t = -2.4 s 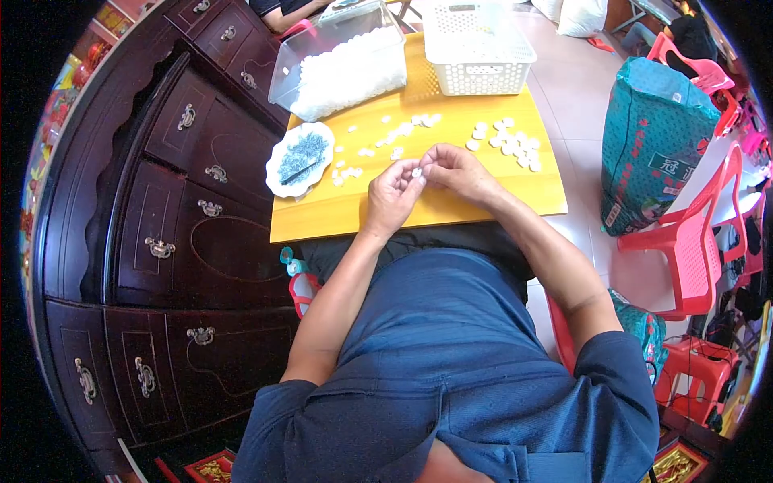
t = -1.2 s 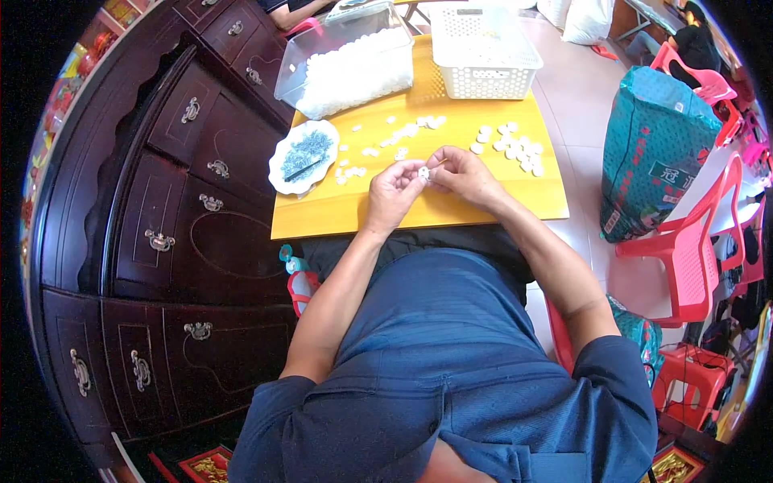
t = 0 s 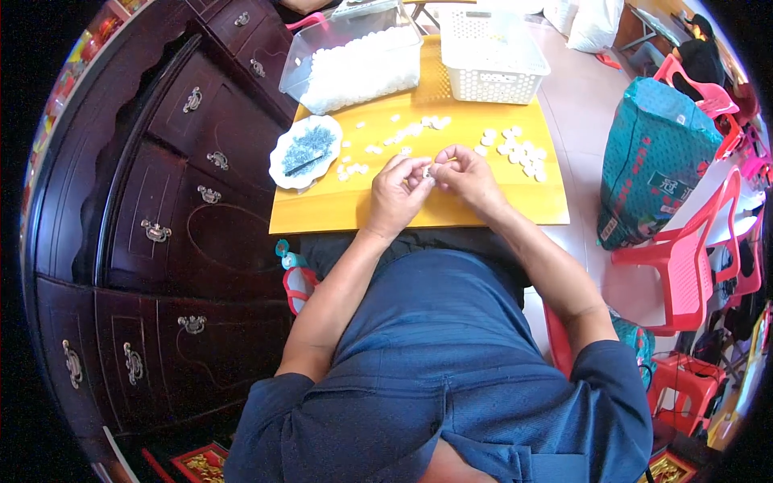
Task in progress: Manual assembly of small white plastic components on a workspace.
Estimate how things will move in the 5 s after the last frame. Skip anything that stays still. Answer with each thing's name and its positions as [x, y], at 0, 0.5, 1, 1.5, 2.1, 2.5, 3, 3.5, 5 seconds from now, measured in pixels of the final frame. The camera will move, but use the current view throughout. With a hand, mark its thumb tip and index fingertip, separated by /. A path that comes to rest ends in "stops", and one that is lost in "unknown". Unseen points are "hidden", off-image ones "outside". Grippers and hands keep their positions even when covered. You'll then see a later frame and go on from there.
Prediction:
white oval cord lock: [426, 171] [421, 172] [424, 174] [424, 177] [426, 179] [440, 174] [453, 165] [451, 170] hidden
left hand: [434, 182]/[433, 164] [428, 178]/[425, 161] [430, 182]/[428, 164] [430, 180]/[429, 167] [430, 184]/[430, 173] [442, 174]/[443, 164] [458, 166]/[457, 152] [453, 174]/[454, 158] [432, 139]/[432, 131]
right hand: [431, 169]/[434, 165] [428, 169]/[430, 166] [431, 168]/[431, 167] [429, 171]/[432, 169] [433, 174]/[437, 171] [450, 169]/[452, 168] [468, 159]/[465, 158] [463, 166]/[463, 165] [506, 163]/[507, 157]

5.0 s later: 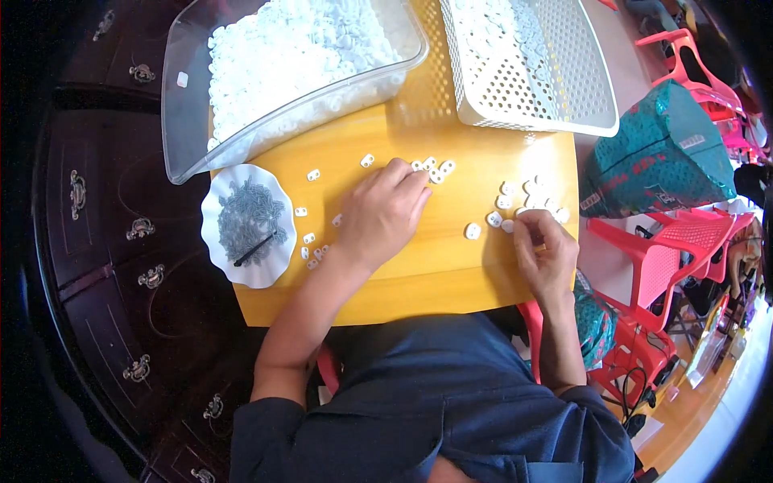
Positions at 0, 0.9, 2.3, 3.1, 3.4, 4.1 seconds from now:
white two-hole plastic insert: hidden hidden hidden [393, 222] [401, 228] [421, 244]
small metal spring: hidden hidden [400, 230] [374, 228] [373, 230] [413, 244]
small metal spring: hidden hidden [412, 234] hidden hidden [423, 214]
left hand: [425, 192]/[425, 182] [422, 185]/[421, 184] [391, 227]/[393, 231] [365, 227]/[366, 231] [365, 230]/[366, 234] [407, 243]/[406, 244]
right hand: [520, 226]/[523, 221] [451, 210]/[452, 208] [423, 237]/[425, 237] [403, 230]/[402, 220] [401, 230]/[403, 223] [420, 255]/[421, 240]

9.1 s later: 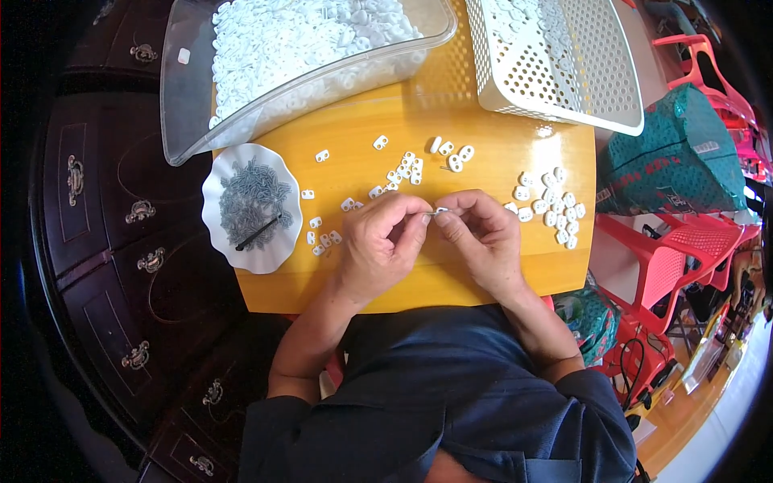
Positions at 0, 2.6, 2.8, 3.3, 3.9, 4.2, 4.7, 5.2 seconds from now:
white two-hole plastic insert: [441, 211] [475, 194] [472, 193] [469, 196] [450, 226] [454, 229] [457, 229] [446, 219]
left hand: [422, 215]/[423, 212] [424, 187]/[419, 183] [422, 195]/[420, 187] [421, 194]/[419, 182] [442, 218]/[436, 214] [444, 216]/[450, 208] [442, 218]/[446, 214] [431, 214]/[428, 213]
right hand: [441, 217]/[440, 209] [479, 198]/[479, 187] [475, 196]/[472, 188] [472, 201]/[470, 189] [457, 208]/[445, 218] [459, 205]/[449, 221] [462, 208]/[452, 216] [456, 211]/[447, 206]

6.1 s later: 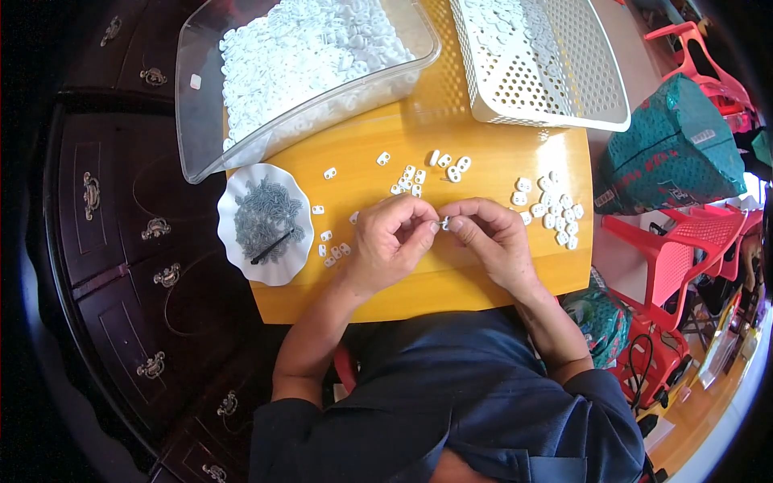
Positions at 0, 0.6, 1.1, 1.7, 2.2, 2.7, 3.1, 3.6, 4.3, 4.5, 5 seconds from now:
white two-hole plastic insert: [446, 223] [443, 224] [441, 218] [439, 214] [464, 197] [465, 197] [455, 203] stops
white oval cord lock housing: [434, 157] [434, 157] [434, 157] [434, 157] [434, 157] [434, 154] [431, 187] [435, 197] [438, 197] [439, 196] [445, 197]
left hand: [432, 224]/[429, 223] [432, 223]/[430, 224] [432, 220]/[430, 221] [429, 215]/[426, 214] [420, 176]/[419, 158] [430, 157]/[430, 149] [429, 188]/[435, 177] [433, 207]/[439, 183] [438, 206]/[443, 182] [437, 206]/[444, 183] [439, 206]/[450, 182]
right hand: [452, 224]/[444, 215] [449, 223]/[445, 217] [450, 218]/[447, 211] [446, 211]/[445, 205] [471, 198]/[465, 188] [473, 196]/[467, 187] [464, 203]/[458, 193] [460, 203]/[452, 195] stops

